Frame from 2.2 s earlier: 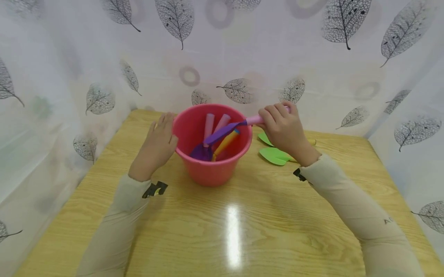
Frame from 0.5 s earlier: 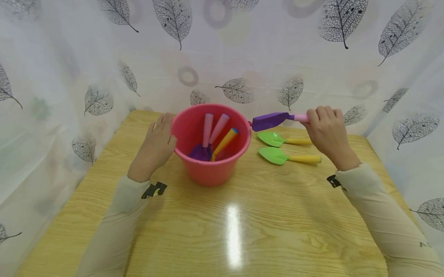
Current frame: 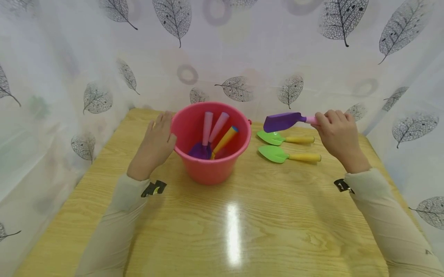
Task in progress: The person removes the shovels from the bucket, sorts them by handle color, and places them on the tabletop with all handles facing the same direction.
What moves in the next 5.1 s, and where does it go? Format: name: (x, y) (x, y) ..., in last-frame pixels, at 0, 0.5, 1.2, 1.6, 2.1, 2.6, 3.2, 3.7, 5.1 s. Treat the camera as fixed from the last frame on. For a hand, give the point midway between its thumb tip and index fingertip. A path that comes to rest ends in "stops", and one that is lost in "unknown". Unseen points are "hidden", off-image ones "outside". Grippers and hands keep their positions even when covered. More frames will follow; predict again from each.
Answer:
purple shovel with pink handle: (305, 119) (321, 120) (336, 125) (342, 129) (346, 132) (349, 137) (351, 141) (353, 144) (353, 149)
right hand: (317, 120) (333, 120) (349, 124) (354, 131) (358, 136) (361, 139) (362, 143) (366, 146) (362, 149)

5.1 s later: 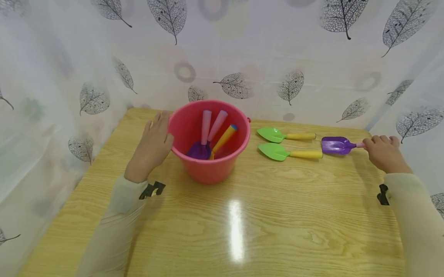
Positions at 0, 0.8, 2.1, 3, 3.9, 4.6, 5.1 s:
right hand: (365, 146) (364, 150) (355, 148) (358, 150) (360, 143) (350, 132) (326, 122)

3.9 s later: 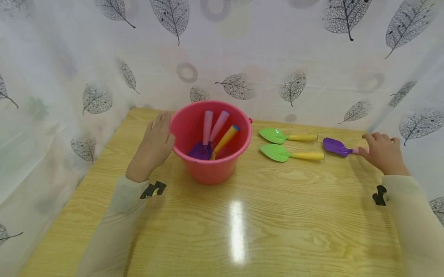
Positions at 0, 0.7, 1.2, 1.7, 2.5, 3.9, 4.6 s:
right hand: (362, 144) (352, 134) (328, 123) (298, 112) (248, 117) (204, 138) (206, 139)

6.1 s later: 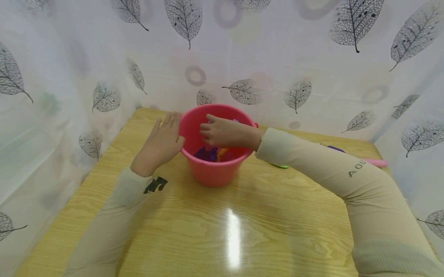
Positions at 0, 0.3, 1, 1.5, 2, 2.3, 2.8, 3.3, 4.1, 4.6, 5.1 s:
purple shovel with pink handle: (209, 145) (209, 144) (216, 136) (220, 129) (223, 126) (225, 123) (228, 120) (233, 119) (254, 118) (273, 118) (286, 121)
right hand: (207, 145) (208, 143) (220, 126) (232, 118) (236, 119) (237, 118) (238, 116) (242, 118) (264, 118) (282, 118) (294, 121)

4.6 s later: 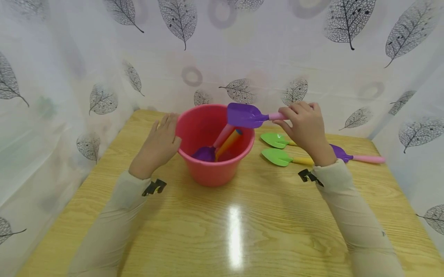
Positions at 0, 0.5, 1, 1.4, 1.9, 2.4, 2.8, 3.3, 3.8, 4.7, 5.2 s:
purple shovel with pink handle: (269, 117) (282, 120) (292, 124) (301, 129) (311, 133) (325, 138) (337, 145) (347, 149) (353, 153) (364, 158) (372, 160)
right hand: (278, 117) (290, 119) (301, 124) (310, 129) (321, 133) (334, 139) (346, 146) (355, 150) (361, 152) (373, 158) (381, 161)

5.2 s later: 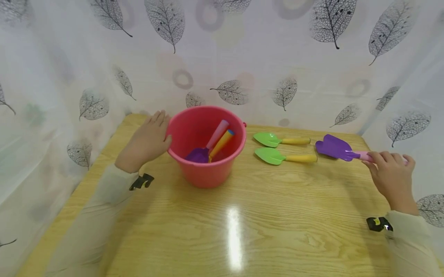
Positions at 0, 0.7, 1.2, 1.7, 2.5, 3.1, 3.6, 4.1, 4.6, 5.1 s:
purple shovel with pink handle: (360, 155) (364, 161) (363, 163) (360, 164) (357, 168) (354, 170) (353, 171) stops
right hand: (369, 156) (373, 162) (371, 164) (368, 165) (364, 169) (361, 172) (360, 173) (356, 172) stops

